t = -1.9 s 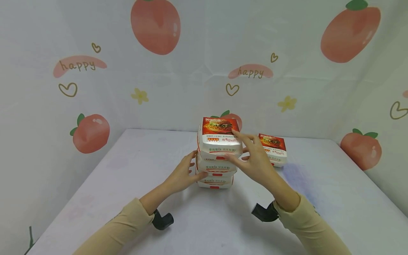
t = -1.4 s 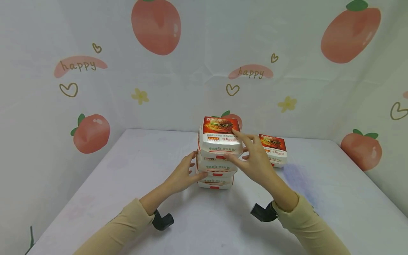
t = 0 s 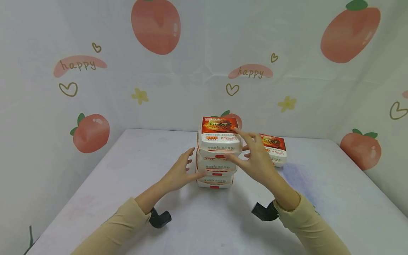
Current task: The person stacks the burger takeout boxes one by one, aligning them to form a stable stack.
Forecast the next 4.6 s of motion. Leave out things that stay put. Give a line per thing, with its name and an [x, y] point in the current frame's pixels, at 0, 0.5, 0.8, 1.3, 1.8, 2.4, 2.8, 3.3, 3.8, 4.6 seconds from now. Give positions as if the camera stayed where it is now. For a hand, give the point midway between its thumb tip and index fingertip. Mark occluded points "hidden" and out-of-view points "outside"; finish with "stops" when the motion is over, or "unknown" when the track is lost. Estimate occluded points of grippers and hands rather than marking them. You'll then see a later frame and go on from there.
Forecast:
white and red burger box: [272, 150] [272, 150] [272, 150] [272, 150] [272, 150] [272, 150] [271, 151] [272, 150] [273, 148] [274, 141]
left hand: [198, 160] [195, 149] unknown
right hand: [228, 143] [248, 136] [265, 135] [287, 139] [288, 147] [279, 154] [278, 156] [278, 156] [279, 154] [282, 148]

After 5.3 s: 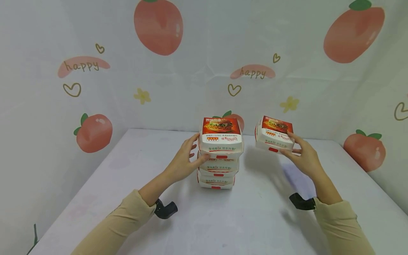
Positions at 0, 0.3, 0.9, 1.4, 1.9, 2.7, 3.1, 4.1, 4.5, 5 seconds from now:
white and red burger box: [275, 135] [276, 130] [276, 120] [273, 113] [268, 108] [253, 106] [242, 109] [226, 114] [223, 116] [224, 116]
right hand: [285, 142] [286, 137] [287, 128] [284, 122] [279, 117] [265, 116] [254, 118] [238, 121] [236, 122] [236, 123]

